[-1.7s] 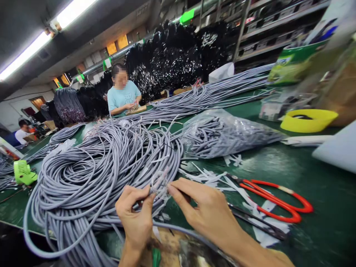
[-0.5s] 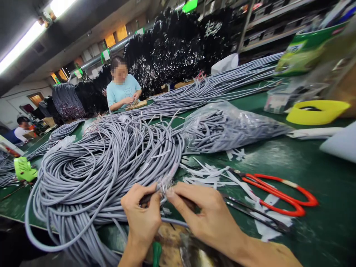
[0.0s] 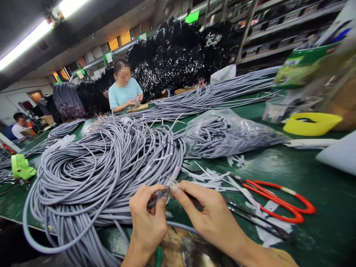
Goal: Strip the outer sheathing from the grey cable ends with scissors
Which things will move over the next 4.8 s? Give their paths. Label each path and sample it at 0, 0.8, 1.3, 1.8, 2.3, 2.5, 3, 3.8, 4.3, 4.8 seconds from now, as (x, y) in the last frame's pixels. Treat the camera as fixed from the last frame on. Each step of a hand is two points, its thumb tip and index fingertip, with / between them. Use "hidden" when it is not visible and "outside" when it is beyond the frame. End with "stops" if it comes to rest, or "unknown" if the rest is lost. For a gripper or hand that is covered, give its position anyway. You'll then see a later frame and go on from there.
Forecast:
grey sheathed cable: (163, 193) (156, 187) (149, 193) (143, 190) (135, 189) (137, 191) (139, 185) (142, 191) (148, 200) (144, 189)
thin black pick tool: hidden hidden hidden hidden (178, 183) (166, 180) (177, 188) (175, 189) (173, 190) (186, 174)
left hand: (160, 197)/(168, 191) (157, 185)/(166, 183) (156, 193)/(144, 197) (150, 185)/(136, 194) (142, 184)/(131, 194) (143, 186)/(133, 192) (150, 184)/(151, 183) (153, 187)/(151, 187) (172, 196)/(169, 209) (149, 188)/(150, 184)
right hand: (174, 186)/(175, 202) (183, 215)/(175, 226) (156, 194)/(159, 193) (161, 186)/(160, 185) (158, 190)/(163, 190) (145, 187)/(147, 170) (143, 186)/(148, 168) (161, 172)/(157, 170) (151, 190)/(146, 194) (174, 167)/(170, 173)

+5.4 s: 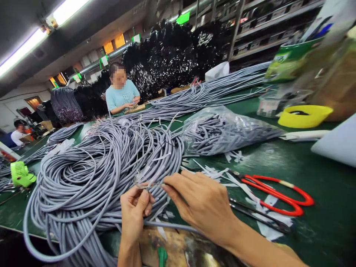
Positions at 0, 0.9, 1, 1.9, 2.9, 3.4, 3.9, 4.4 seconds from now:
grey sheathed cable: (141, 188) (152, 196) (152, 197) (148, 191) (146, 195) (140, 196) (148, 198) (118, 202)
thin black pick tool: hidden hidden hidden hidden (171, 186) (174, 194) (177, 204) (183, 207)
left hand: (149, 189)/(151, 186) (156, 192)/(153, 211) (156, 193)/(153, 213) (157, 191)/(155, 187) (160, 195)/(147, 203) (145, 193)/(129, 209) (154, 192)/(152, 214) (117, 186)/(114, 208)
right hand: (165, 183)/(164, 186) (160, 188)/(169, 197) (158, 190)/(170, 199) (163, 183)/(171, 192) (149, 192)/(152, 180) (165, 164)/(169, 177) (158, 191)/(147, 182) (165, 188)/(165, 200)

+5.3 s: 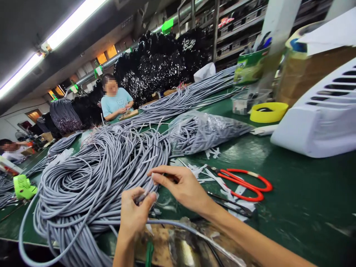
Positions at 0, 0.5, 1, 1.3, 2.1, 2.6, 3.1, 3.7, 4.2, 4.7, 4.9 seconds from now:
grey sheathed cable: (145, 195) (149, 188) (150, 189) (155, 194) (143, 186) (145, 186) (151, 190) (153, 189) (157, 198) (152, 194) (154, 195)
thin black pick tool: (170, 177) (175, 176) (175, 186) (174, 189) (172, 196) (170, 195) (175, 193) (180, 191) (176, 171) (177, 176) (178, 164)
left hand: (155, 193)/(152, 204) (151, 185)/(158, 186) (151, 188)/(161, 191) (153, 195)/(162, 194) (143, 184)/(147, 183) (145, 186)/(149, 185) (154, 190)/(160, 191) (149, 189)/(157, 191) (159, 198)/(168, 199) (150, 195)/(158, 189) (149, 201)/(158, 192)
right hand: (151, 177)/(147, 179) (156, 174)/(155, 178) (150, 183)/(173, 193) (148, 175)/(167, 191) (153, 185)/(159, 205) (155, 183)/(162, 205) unknown

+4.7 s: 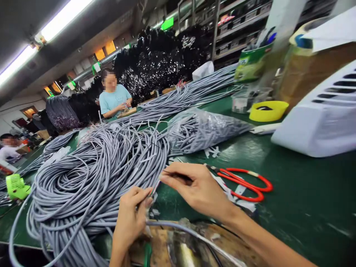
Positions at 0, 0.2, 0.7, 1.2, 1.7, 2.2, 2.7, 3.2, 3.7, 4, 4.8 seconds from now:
black metal snips: (235, 206) (235, 206) (235, 206) (196, 197) (170, 192) (152, 187) (150, 198) (154, 200) (162, 193) (164, 196) (165, 193)
grey sheathed cable: (150, 194) (152, 195) (139, 193) (139, 190) (136, 192) (132, 198) (139, 201) (141, 201) (143, 194) (146, 194) (145, 191)
thin black pick tool: (177, 176) (178, 162) (161, 168) (198, 189) hidden hidden hidden hidden hidden hidden hidden
left hand: (148, 195)/(156, 189) (147, 201)/(156, 192) (138, 192)/(142, 188) (139, 195)/(140, 188) (139, 196)/(137, 188) (133, 198)/(140, 211) (138, 201)/(148, 219) (138, 203)/(151, 218) (142, 199)/(147, 192) (146, 195)/(154, 197) (146, 190)/(152, 191)
right hand: (162, 173)/(166, 182) (162, 166)/(165, 174) (151, 172)/(154, 178) (202, 191)/(196, 193) (245, 188)/(225, 177) (149, 183)/(147, 186) (146, 194)/(144, 199) (146, 195)/(145, 203) (149, 192)/(148, 190) (152, 189)/(153, 200) (156, 193)/(151, 199)

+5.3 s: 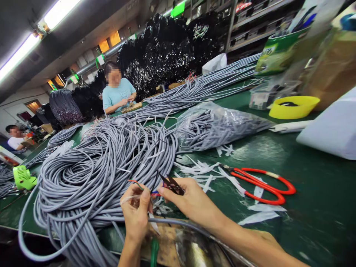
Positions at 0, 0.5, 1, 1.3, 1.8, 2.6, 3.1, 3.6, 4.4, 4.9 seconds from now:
red-handled scissors: (258, 183) (258, 183) (214, 200) (184, 211) (185, 209) (185, 214) (234, 184) (273, 192) stops
black metal snips: (171, 184) (199, 196) stops
grey sheathed cable: (144, 194) (150, 190) (149, 204) (150, 199) (152, 199) (152, 201) (144, 204) outside outside outside
grey sheathed cable: (195, 228) (195, 228) (195, 228) (195, 228) (195, 228) (195, 228) (195, 228) (195, 228) outside (149, 201)
thin black pick tool: hidden (183, 210) (183, 210) (183, 210) (183, 210) (183, 210) (183, 210) (183, 210) (178, 209) (194, 165)
left hand: (148, 187)/(149, 195) (155, 191)/(154, 187) (153, 198)/(157, 204) (151, 199)/(160, 208) (153, 201)/(159, 206) (156, 201)/(159, 206) (157, 193)/(148, 184) outside outside (158, 188)/(154, 186)
right hand: (157, 187)/(169, 201) (209, 177)/(205, 176) unknown

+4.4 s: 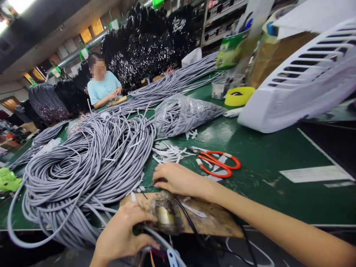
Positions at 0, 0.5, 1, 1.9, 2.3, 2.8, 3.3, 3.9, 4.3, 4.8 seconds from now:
grey sheathed cable: (153, 232) (125, 180) (146, 169) (146, 168) (146, 171) (147, 168) (144, 168) (141, 167) (139, 164) (143, 164)
thin black pick tool: (153, 185) (162, 148) (167, 151) (180, 148) (172, 148) (167, 157) hidden hidden hidden hidden
left hand: (159, 237)/(163, 226) (133, 169)/(132, 169) (148, 169)/(155, 168) (145, 171)/(153, 173) (145, 170)/(150, 186) (147, 167)/(150, 185) unknown
right hand: (157, 183)/(157, 186) (151, 149)/(145, 152) (148, 149)/(149, 162) (157, 150)/(155, 155) (152, 147)/(163, 158) (145, 154)/(159, 163) (148, 165)/(147, 173) (147, 167)/(146, 176) (151, 163)/(147, 167) (151, 162)/(149, 165)

